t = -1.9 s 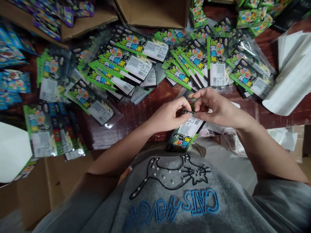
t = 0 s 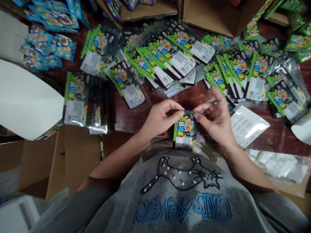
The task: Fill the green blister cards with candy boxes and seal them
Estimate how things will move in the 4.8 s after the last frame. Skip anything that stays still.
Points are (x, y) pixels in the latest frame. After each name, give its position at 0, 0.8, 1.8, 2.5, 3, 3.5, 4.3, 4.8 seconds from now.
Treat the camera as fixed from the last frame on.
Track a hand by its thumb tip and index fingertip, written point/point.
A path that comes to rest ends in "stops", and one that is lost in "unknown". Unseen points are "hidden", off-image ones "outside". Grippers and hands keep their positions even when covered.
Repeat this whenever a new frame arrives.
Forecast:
green blister card: (185, 131) (189, 133) hidden (57, 98) stops
green blister card: (125, 84) (125, 84) (139, 108) (166, 118) (166, 126) (168, 110) (159, 107) (164, 111)
left hand: (184, 111)/(182, 111) (190, 120)/(189, 119) unknown
right hand: (195, 114)/(212, 84) (201, 125)/(204, 122) (152, 137)/(140, 127) (169, 109)/(165, 93) (177, 123)/(185, 119) unknown

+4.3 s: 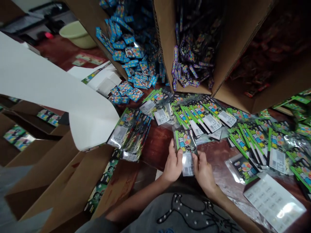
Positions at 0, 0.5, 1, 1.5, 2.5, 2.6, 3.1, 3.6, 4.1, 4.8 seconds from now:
green blister card: (186, 150) (190, 153) (188, 157) (187, 157) (179, 162) (175, 158) (174, 146) (178, 151) (172, 155) (181, 160)
blue candy box: hidden hidden hidden hidden hidden hidden (164, 95) (190, 108) stops
blue candy box: hidden hidden hidden hidden hidden hidden (159, 100) (187, 112) stops
purple candy box: hidden hidden hidden hidden hidden hidden hidden (185, 80) (211, 116) (216, 116)
left hand: (180, 150)/(177, 140) (184, 147)/(180, 132) (183, 142)/(182, 142) (183, 143)/(183, 142) (182, 148)/(184, 147) (180, 146)/(176, 147) (178, 141)/(182, 139) (178, 141)/(183, 138) (168, 138)/(171, 135) (172, 139)/(172, 136)
right hand: (193, 157)/(193, 155) (194, 146)/(196, 133) (196, 146)/(191, 142) (193, 145)/(192, 143) (164, 109)/(158, 97) (153, 88)/(145, 81) (163, 102)/(155, 102) (185, 83)/(179, 81) (206, 111)/(202, 108) (211, 133)/(211, 101)

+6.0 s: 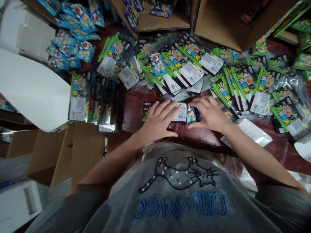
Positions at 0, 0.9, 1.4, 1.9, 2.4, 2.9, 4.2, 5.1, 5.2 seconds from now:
green blister card: (166, 113) (176, 120) (181, 120) (180, 120) (180, 119) (178, 122) (177, 118) stops
purple candy box: (198, 115) (210, 114) (217, 114) (210, 124) hidden hidden hidden hidden hidden
green candy box: hidden hidden hidden hidden hidden (295, 12) (217, 113) (206, 119) (205, 120)
left hand: (176, 134)/(178, 109) (187, 131)/(193, 109) (193, 131)/(202, 109) (192, 131)/(202, 113) (194, 129)/(202, 108) unknown
right hand: (188, 130)/(188, 104) (206, 127)/(208, 105) (211, 127)/(215, 105) (209, 134)/(204, 116) (209, 123)/(226, 92) (276, 21)/(283, 7) (210, 122)/(209, 99) (207, 130)/(204, 107) (207, 129)/(202, 109)

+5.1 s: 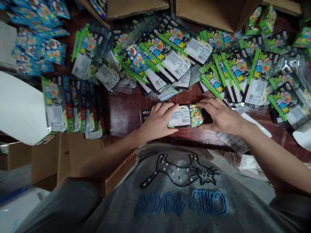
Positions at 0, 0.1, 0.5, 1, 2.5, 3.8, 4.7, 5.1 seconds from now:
green blister card: (168, 116) (168, 116) (174, 113) (187, 125) (207, 139) (216, 134) stops
green candy box: (196, 116) (196, 116) (196, 108) hidden hidden hidden hidden hidden
white sticker sheet: (242, 134) (242, 134) (242, 134) (242, 134) (242, 134) (265, 139) (266, 134) (262, 136)
left hand: (175, 129)/(179, 105) (175, 128)/(180, 105) (181, 124)/(181, 99) (190, 117)/(189, 102) (212, 124)/(212, 123) (265, 119)/(250, 120) (270, 115)/(249, 118) (261, 118)/(249, 120)
right hand: (198, 127)/(193, 103) (199, 126)/(192, 105) (198, 125)/(194, 96) (204, 113)/(201, 106) (224, 135)/(219, 130) (288, 138)/(275, 143) outside/(283, 141) (295, 139)/(288, 138)

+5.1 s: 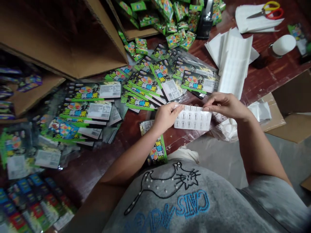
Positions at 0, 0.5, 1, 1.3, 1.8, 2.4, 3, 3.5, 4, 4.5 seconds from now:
green blister card: (155, 144) (146, 148) (121, 171) (121, 174) (112, 154) (119, 169) (114, 172) (120, 175) (117, 184) (113, 192)
white sticker sheet: (192, 118) (186, 121) stops
left hand: (183, 106)/(182, 111) (145, 129)/(144, 123) (130, 143)/(134, 141) (133, 147)/(131, 144) (104, 162)/(89, 149) (128, 152)/(124, 137) (121, 153)/(122, 146) (124, 154)/(123, 152) (122, 157)/(123, 155) (112, 167)/(113, 165)
right hand: (204, 110)/(205, 109) (178, 120)/(174, 106) (130, 148)/(115, 123) (135, 145)/(115, 130) (145, 138)/(154, 111) (133, 147)/(130, 126) (131, 150)/(123, 129) (122, 154)/(126, 144) (117, 162)/(126, 155) (117, 164)/(116, 155)

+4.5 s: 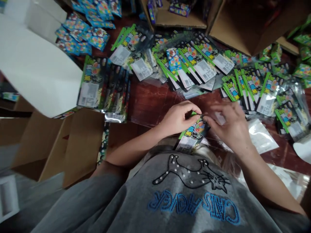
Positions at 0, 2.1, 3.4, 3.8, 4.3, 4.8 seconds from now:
green blister card: (193, 134) (90, 88) stops
green blister card: (197, 64) (201, 74) (192, 108) (183, 110) (152, 115) (154, 111)
purple candy box: hidden (182, 7) (182, 7) (182, 7) (180, 0) (181, 27)
left hand: (199, 117)/(202, 116) (125, 87)/(140, 87) (197, 103)/(194, 101) (182, 111)/(176, 104) (150, 121)/(132, 109) (148, 124)/(167, 119)
right hand: (206, 118)/(208, 112) (200, 98)/(202, 82) (212, 94)/(203, 96) (189, 100)/(188, 103) (180, 17)/(184, 8) unknown

